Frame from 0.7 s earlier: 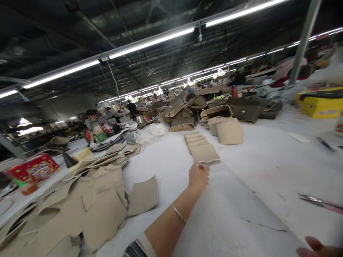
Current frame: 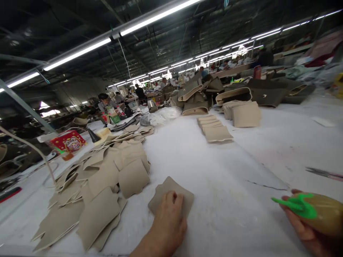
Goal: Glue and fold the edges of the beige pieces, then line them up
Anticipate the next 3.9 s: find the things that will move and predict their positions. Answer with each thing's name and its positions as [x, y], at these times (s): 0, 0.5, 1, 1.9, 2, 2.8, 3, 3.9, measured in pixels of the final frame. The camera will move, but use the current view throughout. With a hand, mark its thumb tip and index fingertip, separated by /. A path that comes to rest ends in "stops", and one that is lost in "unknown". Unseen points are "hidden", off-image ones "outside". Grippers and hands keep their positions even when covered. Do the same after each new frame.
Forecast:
glue bottle with green nozzle: hidden [273, 215] [244, 208] [225, 205] [226, 204] [228, 208] [227, 204] [226, 225]
left hand: [182, 219]/[184, 199] [182, 225]/[183, 212] [181, 202]/[188, 201] [184, 207]/[194, 200] [183, 206]/[195, 199] [184, 207]/[192, 199] [183, 207]/[191, 198] [184, 207]/[189, 195]

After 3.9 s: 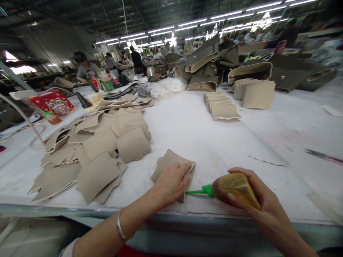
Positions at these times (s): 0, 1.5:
glue bottle with green nozzle: [233, 190] [237, 172]
right hand: [229, 191]/[231, 176] [233, 175]/[240, 161]

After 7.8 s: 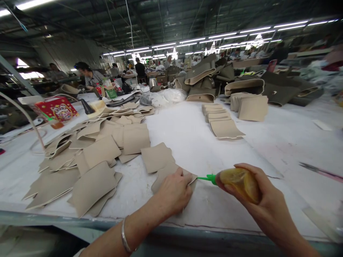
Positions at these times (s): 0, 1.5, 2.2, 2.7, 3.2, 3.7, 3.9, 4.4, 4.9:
glue bottle with green nozzle: [237, 183] [235, 200] [237, 215] [239, 210] [239, 199] [241, 195] [240, 197] [241, 189] [240, 187]
left hand: [188, 184]/[192, 184] [188, 185]/[193, 177] stops
right hand: [228, 184]/[236, 169] [230, 202]/[233, 186] [233, 213]/[235, 195] [232, 211]/[236, 194] [234, 200]/[239, 185] [235, 197]/[241, 182] [234, 201]/[239, 183] [236, 190]/[243, 175] [235, 189]/[242, 175]

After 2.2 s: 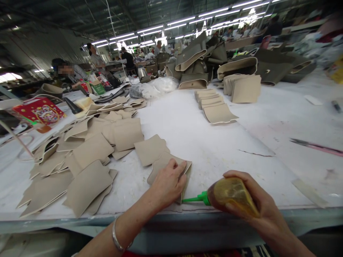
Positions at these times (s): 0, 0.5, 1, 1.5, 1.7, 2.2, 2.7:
glue bottle with green nozzle: [231, 196] [233, 191] [233, 181] [235, 177] [233, 179] [234, 171] [234, 169]
right hand: [227, 195]/[229, 177] [226, 192]/[230, 176] [228, 182]/[233, 167] [229, 180]/[234, 164] [227, 183]/[232, 165] [229, 173]/[236, 157] [229, 172]/[235, 158]

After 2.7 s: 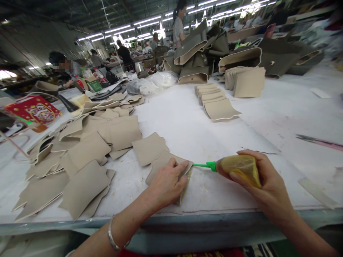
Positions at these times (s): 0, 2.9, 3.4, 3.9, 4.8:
glue bottle with green nozzle: [237, 169] hidden hidden [295, 167] [245, 167]
beige leather piece: [169, 173] [223, 113] stops
beige leather piece: [150, 148] [150, 148] [174, 169] [169, 174] [166, 166]
left hand: [183, 174]/[190, 163] [215, 137]/[206, 129] [169, 196]/[185, 172] [165, 191]/[178, 189] [177, 173]/[181, 173]

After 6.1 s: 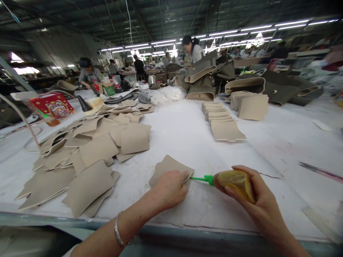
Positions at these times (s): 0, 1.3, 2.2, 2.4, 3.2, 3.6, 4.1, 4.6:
glue bottle with green nozzle: [232, 184] [228, 198] [230, 195] [229, 191] [234, 180] [235, 179] [233, 192] [233, 197]
left hand: [180, 185]/[187, 183] [181, 187]/[188, 180] [182, 187]/[188, 177] [181, 187]/[188, 175] [181, 186]/[189, 174] stops
right hand: [227, 181]/[233, 168] [224, 194]/[226, 180] [227, 194]/[231, 179] [225, 193]/[228, 177] [230, 182]/[238, 169] [230, 180]/[238, 168] [227, 192]/[232, 178] [227, 195]/[232, 181]

